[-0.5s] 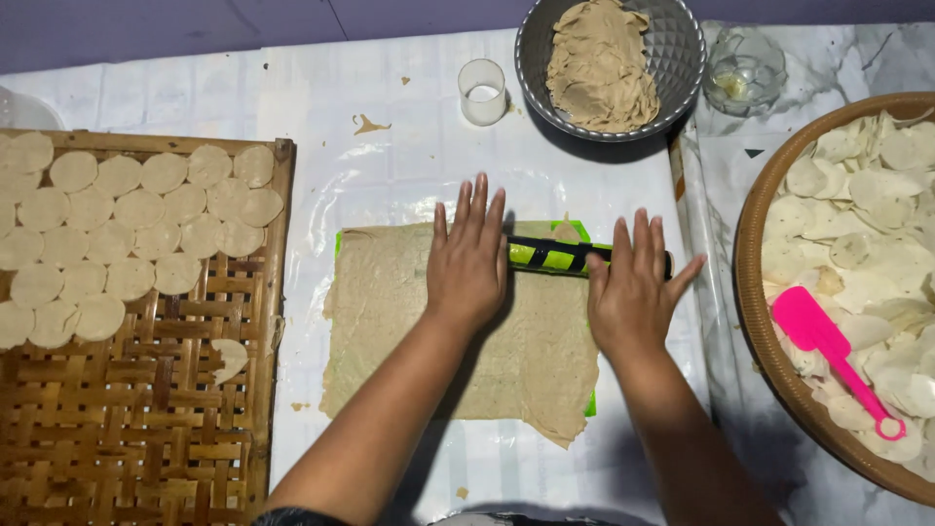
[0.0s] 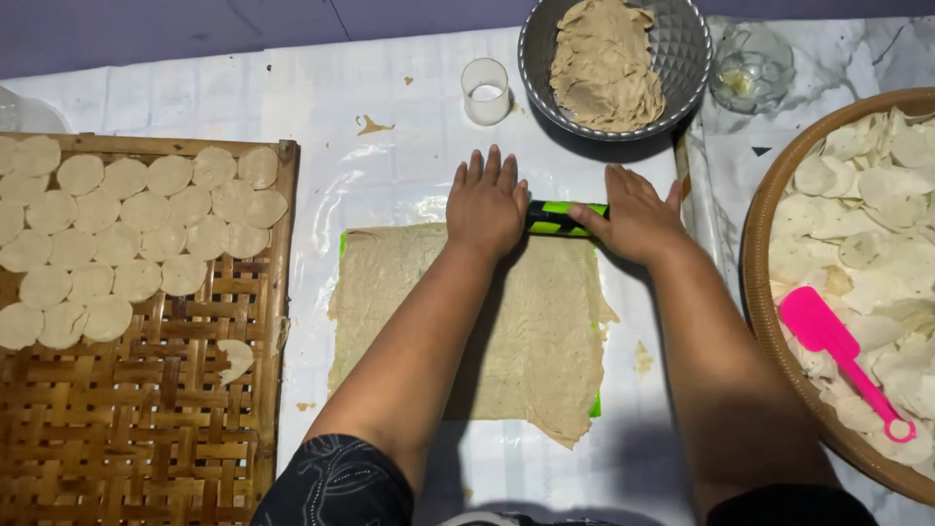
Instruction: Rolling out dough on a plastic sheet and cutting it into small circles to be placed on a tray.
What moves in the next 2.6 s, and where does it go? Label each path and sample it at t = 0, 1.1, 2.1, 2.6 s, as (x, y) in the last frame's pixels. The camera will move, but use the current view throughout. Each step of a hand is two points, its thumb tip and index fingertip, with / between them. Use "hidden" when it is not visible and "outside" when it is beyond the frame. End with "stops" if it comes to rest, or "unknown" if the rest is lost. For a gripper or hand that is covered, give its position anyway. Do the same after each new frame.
green and black rolling pin: (565, 219) (541, 254) (410, 315) (406, 251)
left hand: (522, 186)/(506, 156) (529, 223)/(510, 185) (360, 316)/(340, 276) (347, 200)/(330, 169)
right hand: (572, 217)/(612, 168) (564, 240)/(584, 190) (435, 330)/(428, 285) (413, 213)/(427, 177)

